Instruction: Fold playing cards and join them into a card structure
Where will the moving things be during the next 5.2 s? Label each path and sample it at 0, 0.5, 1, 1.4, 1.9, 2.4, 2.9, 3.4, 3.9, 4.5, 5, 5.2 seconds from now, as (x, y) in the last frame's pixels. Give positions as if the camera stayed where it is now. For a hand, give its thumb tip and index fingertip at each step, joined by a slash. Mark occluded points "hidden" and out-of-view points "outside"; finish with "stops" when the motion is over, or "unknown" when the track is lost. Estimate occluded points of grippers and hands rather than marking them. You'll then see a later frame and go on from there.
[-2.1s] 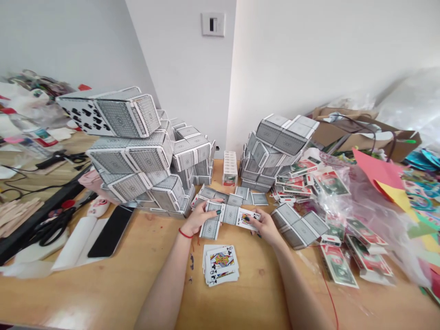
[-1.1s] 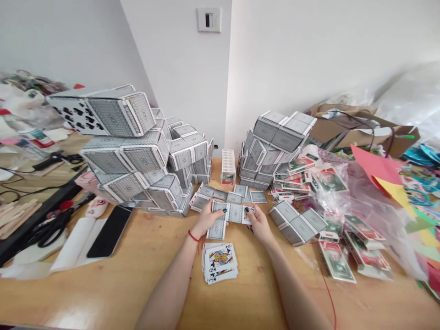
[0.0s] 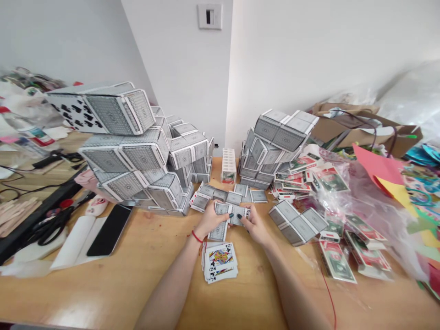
folded playing card structure: (224, 217) (226, 213) (226, 211) (226, 213) (226, 212) (226, 214) (226, 214) (219, 203) stops
face playing card: (245, 216) (245, 208) (245, 207) (246, 211) hidden hidden hidden hidden hidden hidden hidden hidden
queen of clubs card: (221, 257) (221, 257) (221, 257) (221, 257) (221, 257) (221, 257) (221, 257) (221, 257) (219, 243) (239, 208) (237, 210) (235, 210)
left hand: (232, 216)/(224, 207) (231, 211)/(223, 202) (230, 210)/(222, 201) (230, 211)/(223, 202) (231, 212)/(224, 204) (232, 214)/(224, 205) (232, 213)/(225, 204) (222, 202)/(220, 196) (220, 201)/(217, 194) (217, 201)/(210, 198) (217, 201)/(210, 195) (219, 203)/(211, 190)
right hand: (240, 215)/(244, 213) (243, 211)/(243, 212) (250, 205)/(244, 216) (247, 206)/(240, 231) (246, 207)/(233, 226) (243, 209)/(240, 223) (245, 208)/(243, 222) (230, 253)/(229, 243) (226, 245)/(229, 245) (246, 211)/(243, 211) (242, 213)/(240, 212) (240, 213)/(238, 216)

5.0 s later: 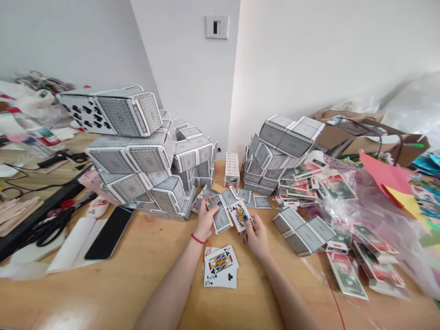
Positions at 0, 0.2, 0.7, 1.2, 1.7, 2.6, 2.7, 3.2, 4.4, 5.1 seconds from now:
folded playing card structure: (223, 208) (224, 208) (225, 212) (227, 213) (229, 213) (235, 219) (235, 219) (236, 223) (236, 226) (236, 227)
queen of clubs card: (240, 215) (238, 216) (240, 219) (244, 219) (245, 219) (249, 218) (249, 218) (250, 215) (248, 218) (247, 219)
left hand: (220, 205)/(212, 199) (222, 207)/(214, 194) (224, 210)/(219, 200) (225, 210)/(220, 201) (226, 211)/(222, 202) (232, 217)/(228, 206) (232, 217)/(228, 206) (229, 212)/(231, 203) (230, 211)/(230, 208) (228, 212)/(227, 219)
right hand: (246, 219)/(243, 218) (244, 219)/(241, 222) (245, 221)/(245, 227) (247, 217)/(246, 223) (249, 216)/(248, 224) (251, 214)/(248, 217) (250, 214)/(247, 217) (250, 216)/(251, 217) (246, 217)/(246, 220) (246, 217)/(244, 219)

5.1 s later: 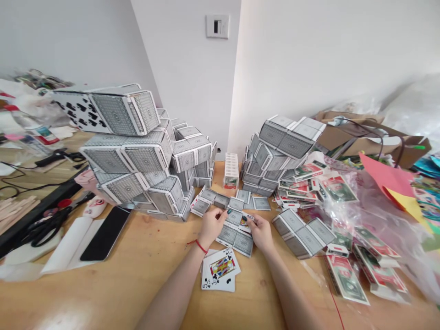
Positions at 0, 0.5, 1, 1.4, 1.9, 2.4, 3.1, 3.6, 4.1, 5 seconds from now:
folded playing card structure: (235, 229) (233, 231) (235, 230) (234, 229) (235, 230) (235, 229) (233, 237) (234, 235) (234, 235) (229, 212)
queen of clubs card: (246, 221) (243, 222) (245, 221) (245, 220) (246, 221) (245, 219) (236, 219) (236, 219) (235, 218) hidden
left hand: (227, 213)/(226, 220) (227, 213)/(227, 211) (227, 211)/(227, 213) (225, 213)/(224, 216) (227, 214)/(226, 218) (227, 214)/(226, 206) (230, 211)/(229, 211) (239, 230)/(234, 208) (235, 226)/(233, 209) (221, 208)/(217, 196)
right hand: (245, 218)/(243, 220) (243, 220)/(240, 222) (245, 218)/(242, 221) (245, 218)/(241, 218) (245, 218)/(242, 220) (244, 217)/(242, 219) (232, 223)/(234, 221) (236, 220)/(236, 222) (237, 218)/(237, 225) (231, 247)/(230, 240)

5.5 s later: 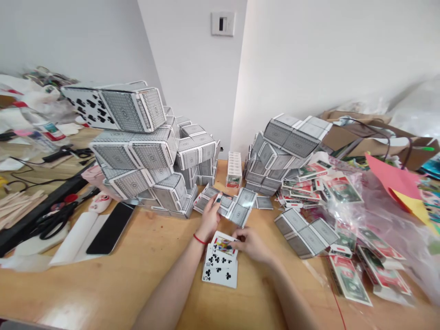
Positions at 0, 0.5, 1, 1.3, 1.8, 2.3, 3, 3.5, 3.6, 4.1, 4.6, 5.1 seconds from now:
folded playing card structure: (235, 206) (234, 201) (225, 199) stops
jack of clubs card: (224, 245) (240, 220) (251, 215) (252, 216) (242, 222) (241, 225) (242, 225) (243, 224) (244, 220) stops
left hand: (222, 202)/(221, 194) (231, 213)/(229, 205) (227, 208)/(229, 203) (225, 206)/(227, 201) (224, 206)/(224, 200) (224, 205)/(226, 199) (224, 205)/(227, 202) (236, 215)/(232, 205) (232, 212)/(231, 204) (228, 209)/(228, 204) stops
right hand: (229, 246)/(232, 249) (246, 223)/(241, 224) (256, 218)/(253, 213) (256, 219)/(254, 213) (246, 222)/(241, 219) (246, 224)/(239, 222) (246, 222)/(240, 221) (248, 219)/(244, 219) (248, 219)/(246, 217) (249, 218)/(246, 216) (248, 218)/(244, 217) (248, 218)/(246, 221)

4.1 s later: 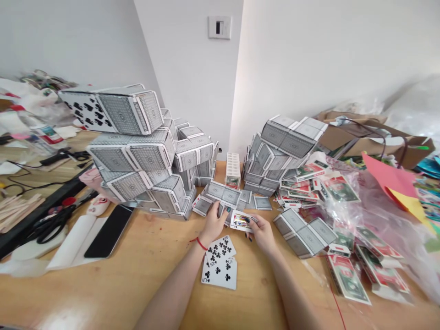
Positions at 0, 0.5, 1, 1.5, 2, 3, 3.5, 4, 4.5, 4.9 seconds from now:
right hand: (248, 219)/(244, 217) (247, 219)/(243, 218) (247, 219)/(245, 222) (248, 218)/(245, 221) (248, 219)/(244, 219) (246, 229)/(243, 224) (243, 235)/(241, 227) (241, 237)/(240, 225) (239, 233)/(238, 221) (241, 227)/(236, 226)

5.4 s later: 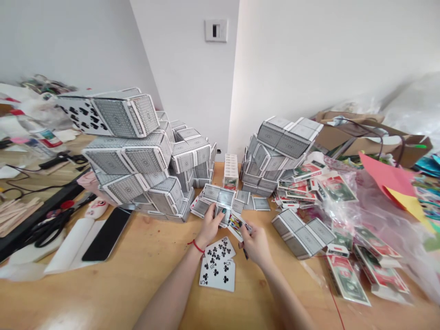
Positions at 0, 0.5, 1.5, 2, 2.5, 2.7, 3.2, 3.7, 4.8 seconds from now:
folded playing card structure: (220, 201) (224, 202) (223, 201) (221, 201) (224, 203) (221, 202) (223, 202) (229, 204) (219, 201)
right hand: (240, 223)/(234, 226) (242, 223)/(238, 229) (245, 222)/(240, 224) (243, 222)/(238, 224) (245, 223)/(240, 226) (243, 221)/(239, 224) (245, 221)/(239, 223) (245, 224)/(240, 228) (248, 220)/(243, 222)

